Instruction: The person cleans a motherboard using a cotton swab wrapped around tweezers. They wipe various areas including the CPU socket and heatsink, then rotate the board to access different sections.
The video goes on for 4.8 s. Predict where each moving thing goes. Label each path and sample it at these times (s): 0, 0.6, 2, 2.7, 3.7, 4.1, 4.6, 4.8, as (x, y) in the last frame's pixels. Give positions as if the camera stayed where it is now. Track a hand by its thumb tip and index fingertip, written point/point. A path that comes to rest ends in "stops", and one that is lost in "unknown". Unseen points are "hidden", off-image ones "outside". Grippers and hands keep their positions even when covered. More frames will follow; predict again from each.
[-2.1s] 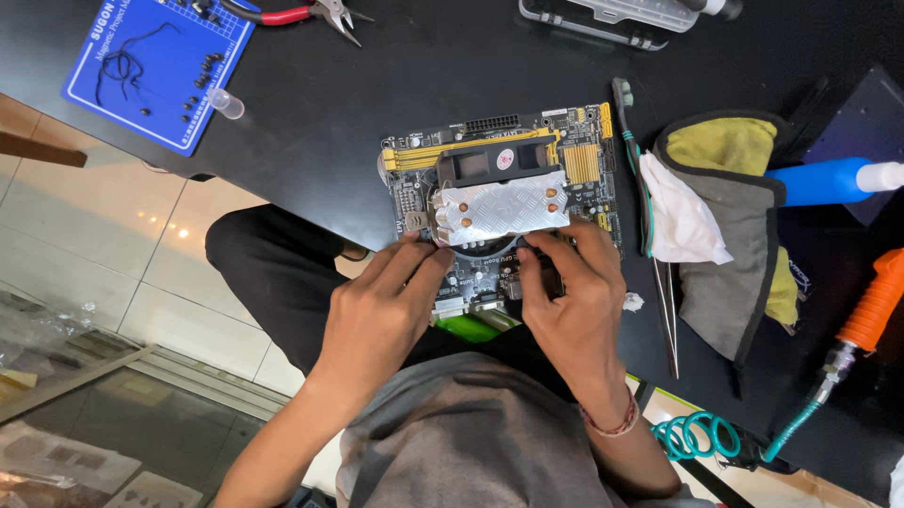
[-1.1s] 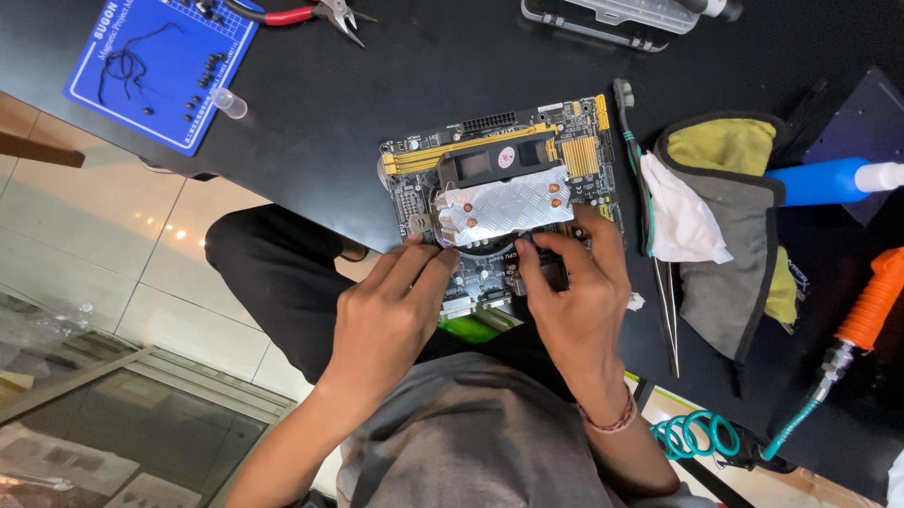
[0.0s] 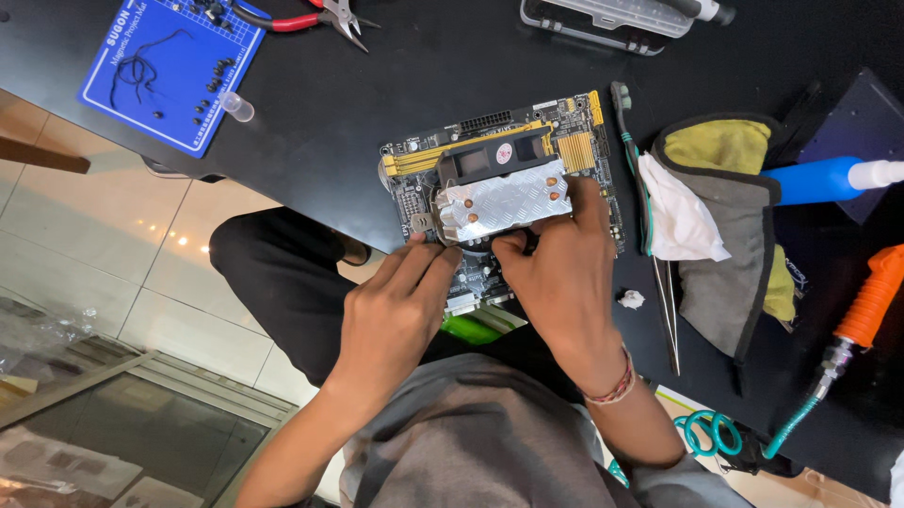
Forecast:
left hand: (444, 260)/(455, 258) (458, 263)/(461, 261) (510, 237)/(511, 239) (508, 238)/(512, 241) (505, 250)/(517, 238) (434, 253)/(430, 234) (447, 255)/(443, 245) (438, 251)/(431, 245)
right hand: (520, 234)/(539, 236) (539, 249)/(548, 239) (539, 231)/(541, 240) (541, 231)/(543, 239) (538, 239)/(542, 240) (524, 233)/(540, 243) (526, 236)/(537, 248) (521, 251)/(532, 254)

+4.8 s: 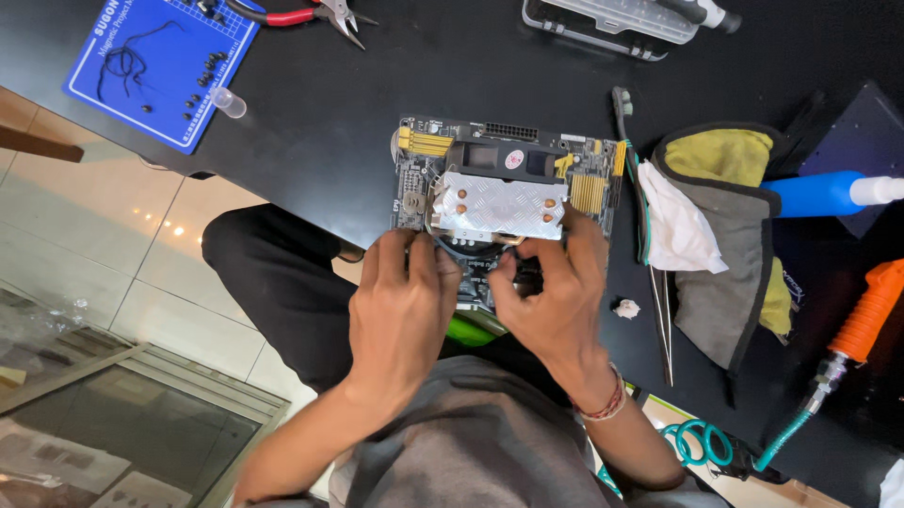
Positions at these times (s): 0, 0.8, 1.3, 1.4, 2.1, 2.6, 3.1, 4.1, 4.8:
left hand: (430, 255)/(423, 249) (426, 252)/(420, 248) (448, 292)/(457, 288) (458, 303)/(463, 295) (427, 242)/(424, 234) (431, 241)/(431, 233) (432, 247)/(436, 231) (421, 263)/(424, 238) (442, 282)/(438, 282)
right hand: (515, 256)/(526, 261) (513, 253)/(523, 257) (539, 229)/(545, 232) (550, 232)/(555, 228) (557, 233)/(556, 226) (555, 236)/(556, 229) (555, 237)/(559, 235) (551, 240)/(555, 238) (551, 237)/(553, 239)

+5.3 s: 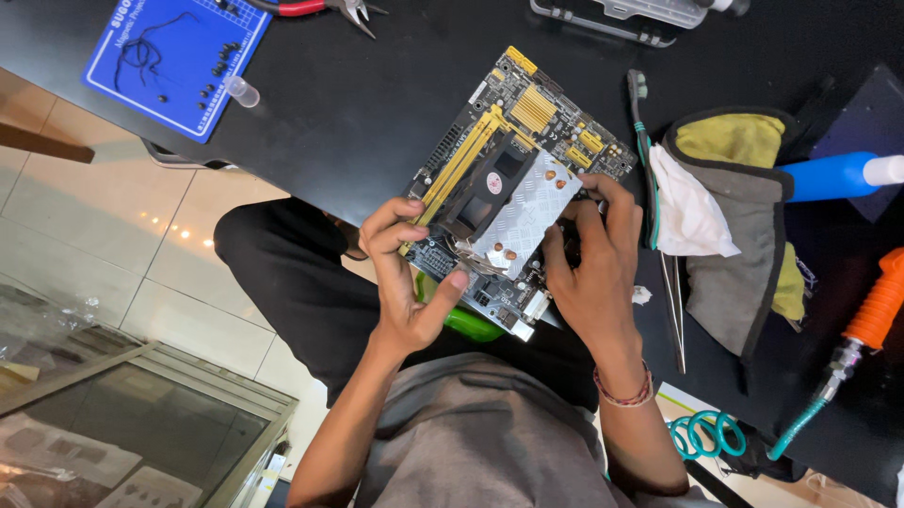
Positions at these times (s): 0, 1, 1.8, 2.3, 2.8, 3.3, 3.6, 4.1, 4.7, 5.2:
left hand: (463, 270)/(422, 237) (454, 274)/(416, 255) (456, 270)/(413, 255) (459, 271)/(413, 255) (456, 270)/(411, 259) (452, 273)/(409, 262) (457, 263)/(418, 244) (407, 176)/(409, 181) (411, 171)/(415, 186) (406, 172)/(411, 194)
right hand: (560, 222)/(562, 225) (555, 218)/(559, 226) (557, 212)/(559, 222) (556, 214)/(558, 222) (559, 215)/(559, 223) (559, 215)/(559, 222) (550, 220)/(557, 222) (547, 219)/(543, 207) (532, 188)/(553, 182) (533, 191)/(547, 204)

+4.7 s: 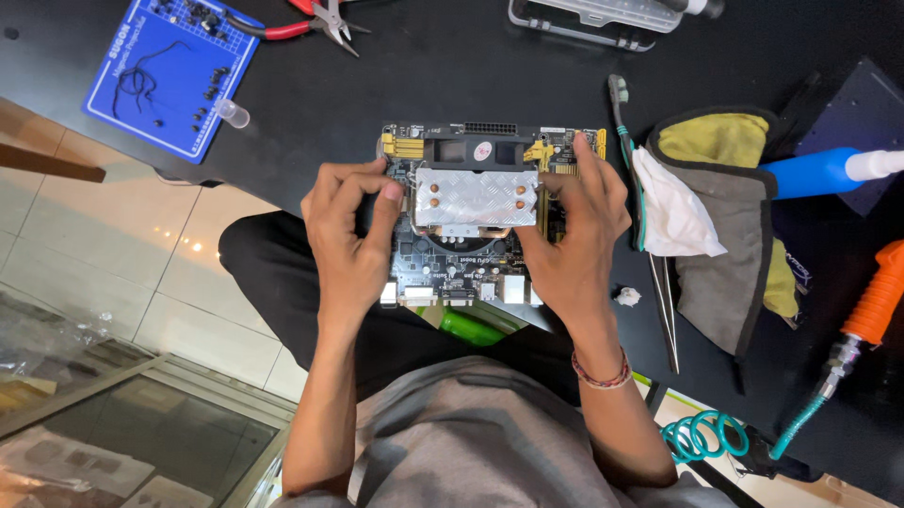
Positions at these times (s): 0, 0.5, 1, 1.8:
left hand: (394, 184)/(399, 198) (389, 185)/(396, 205) (400, 186)/(392, 225) (389, 183)/(392, 226)
right hand: (515, 197)/(536, 189) (517, 198)/(532, 211) stops

